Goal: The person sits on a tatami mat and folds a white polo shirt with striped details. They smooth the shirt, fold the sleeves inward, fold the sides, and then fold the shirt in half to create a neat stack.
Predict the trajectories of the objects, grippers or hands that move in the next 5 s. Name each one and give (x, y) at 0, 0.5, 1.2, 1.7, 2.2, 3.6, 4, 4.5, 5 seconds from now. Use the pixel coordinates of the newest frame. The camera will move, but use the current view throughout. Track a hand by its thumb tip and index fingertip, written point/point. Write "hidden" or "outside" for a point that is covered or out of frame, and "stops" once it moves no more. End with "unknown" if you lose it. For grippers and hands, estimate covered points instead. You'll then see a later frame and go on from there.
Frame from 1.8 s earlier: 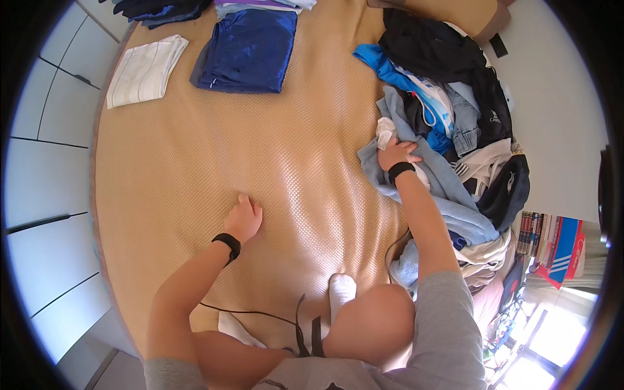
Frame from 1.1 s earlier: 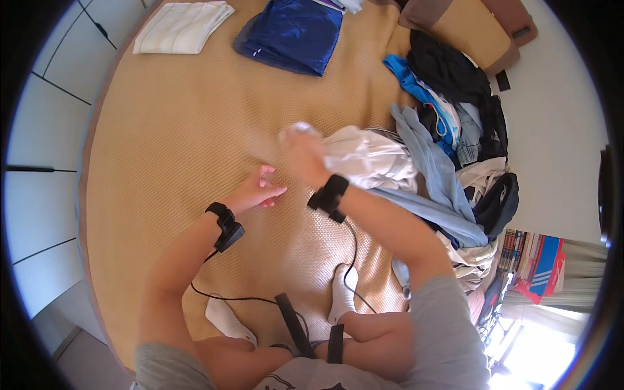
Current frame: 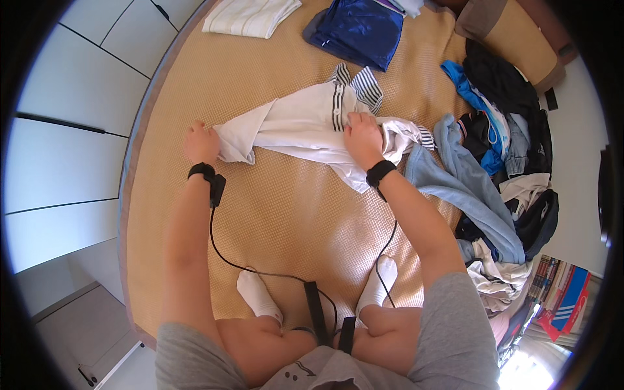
white polo shirt with striped collar: (312, 127) (283, 143) (296, 155) (297, 153) (296, 157) (296, 164) (303, 164) (300, 156) (299, 154)
left hand: (209, 128)/(200, 127) (366, 383)/(331, 362) outside unknown
right hand: (347, 128)/(351, 118) (288, 186)/(289, 178) (301, 187)/(302, 181) (297, 186)/(297, 181) (315, 129)/(328, 114) (317, 159)/(326, 153) (330, 144)/(339, 148) (330, 109)/(328, 112) (329, 102)/(325, 104)

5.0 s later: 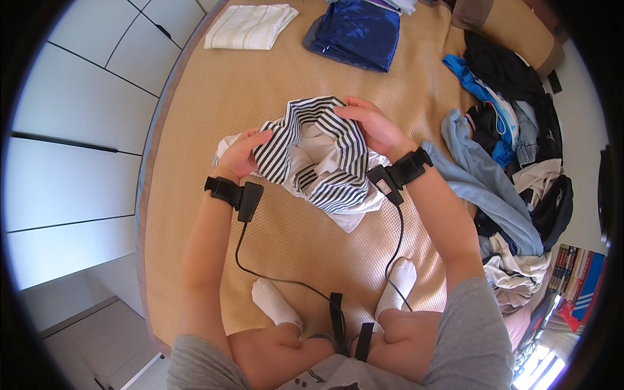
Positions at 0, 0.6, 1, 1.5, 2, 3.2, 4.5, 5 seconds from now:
white polo shirt with striped collar: (312, 161) (317, 166) (318, 163) (320, 162) (311, 165) (320, 168) (316, 146) (320, 156)
left hand: (268, 132)/(280, 130) (292, 147)/(303, 133) (288, 152)/(282, 142) (297, 147)/(289, 142) (231, 115)/(228, 109) (281, 145)/(277, 130) (186, 100)/(198, 86) (247, 134)/(253, 111)
right hand: (336, 107)/(333, 109) (336, 123)/(339, 119) (302, 176)/(300, 155) (308, 192)/(299, 174) (360, 140)/(372, 135) (365, 139)/(355, 136) (397, 90)/(394, 48) (384, 95)/(387, 72)

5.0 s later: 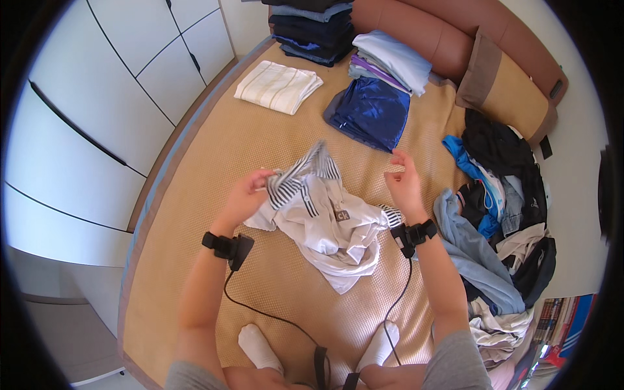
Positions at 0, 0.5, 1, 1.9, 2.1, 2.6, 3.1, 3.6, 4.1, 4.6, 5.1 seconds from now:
white polo shirt with striped collar: (324, 222) (320, 224) (315, 223) (319, 213) (307, 187) (299, 122) (304, 168) (292, 215) (289, 217) (294, 215) (293, 224)
left hand: (265, 193)/(274, 173) (269, 195)/(266, 177) (257, 191)/(255, 180) (258, 187)/(236, 147) (180, 159)/(161, 135) (156, 212)/(97, 202) (200, 130)/(171, 111) (242, 275)/(235, 279) (228, 262)/(225, 251) (247, 290)/(244, 276) (217, 269)/(228, 266)
right hand: (388, 175)/(393, 155) (352, 198)/(357, 187) (337, 201)/(344, 195) (341, 180)/(337, 180) (391, 136)/(394, 132) (525, 183)/(548, 172) (363, 125)/(380, 86) (374, 234)/(385, 236) (365, 239)/(372, 235) (378, 262)/(384, 258) (389, 208)/(385, 210)

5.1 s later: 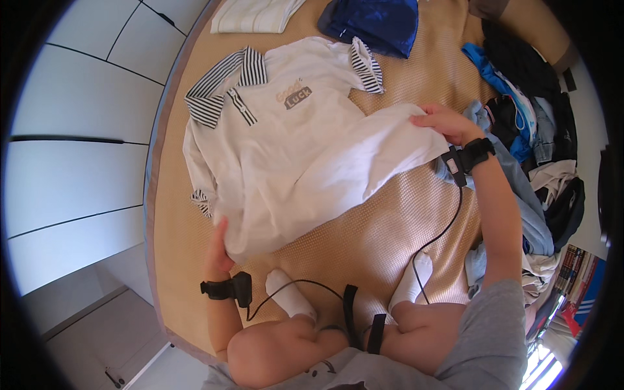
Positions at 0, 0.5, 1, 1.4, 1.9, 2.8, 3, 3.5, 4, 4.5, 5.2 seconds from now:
white polo shirt with striped collar: (302, 151) (305, 156) (314, 159) (312, 170) (309, 173) (315, 169) stops
light blue jeans: (517, 185) (517, 185) (517, 185) (517, 185) (517, 185) (504, 155) (501, 166) stops
left hand: (226, 222)/(238, 214) (285, 273)/(279, 256) (265, 278)/(272, 264) (292, 287)/(293, 284) (294, 297)/(296, 288) (279, 295)/(271, 294) (308, 290)/(300, 281) (307, 291)/(301, 287) (297, 292)/(292, 289) (292, 302)/(288, 299) (300, 299)/(295, 296)
right hand: (411, 121)/(406, 124) (429, 171)/(429, 169) (449, 174)/(449, 169) (449, 185)/(452, 180) (450, 188)/(457, 182) (462, 140)/(471, 139) (426, 138)/(435, 140) (437, 190)/(445, 183) (436, 180)/(445, 188) (440, 181)/(446, 193) (445, 183)/(441, 192)

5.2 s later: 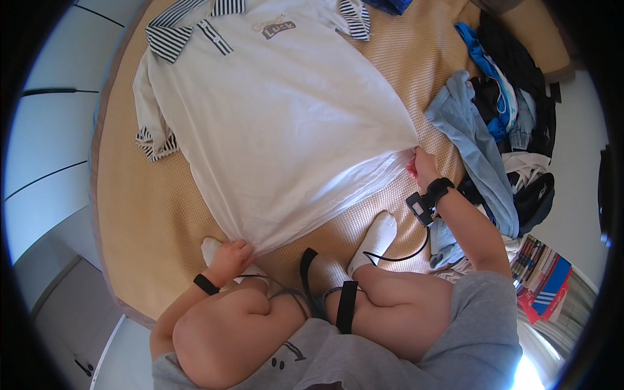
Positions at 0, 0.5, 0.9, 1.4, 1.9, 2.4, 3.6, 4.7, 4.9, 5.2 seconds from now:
white polo shirt with striped collar: (275, 117) (275, 116) (277, 115) (278, 116) (278, 118) (279, 123) (282, 104) (270, 95) (267, 95) (272, 92)
left hand: (253, 258)/(247, 255) (248, 261)/(244, 260) (254, 252)/(248, 246) (251, 256)/(243, 253) (250, 261)/(243, 258) (253, 258)/(244, 257) (161, 149)/(151, 145) (149, 155)/(150, 154) (145, 154)/(148, 156) (145, 157)/(145, 164)
right hand: (416, 147)/(411, 156) (415, 140)/(413, 152) (420, 147)/(424, 142) (417, 153)/(416, 143) (421, 158)/(419, 152) (422, 163)/(418, 156) (402, 165)/(413, 150) (186, 149)/(182, 136) (180, 152)/(178, 132) (189, 145)/(191, 134)

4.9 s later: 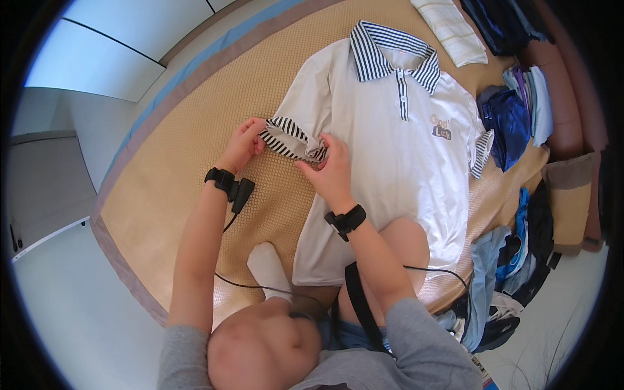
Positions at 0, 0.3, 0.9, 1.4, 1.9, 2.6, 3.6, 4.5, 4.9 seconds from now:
left hand: (267, 126)/(265, 128) (265, 127)/(258, 133) (257, 129)/(255, 130) (251, 120)/(244, 121) (248, 121)/(249, 123) (247, 120)/(253, 120) (254, 101)/(259, 107) (263, 95)/(266, 107) (266, 101)/(271, 113)
right hand: (309, 157)/(322, 140) (317, 156)/(327, 149) (319, 161)/(323, 152) (329, 147)/(332, 140) (330, 152)/(328, 137) (317, 152)/(324, 142) (333, 148)/(330, 148) (321, 153)/(315, 154) (342, 140)/(332, 142)

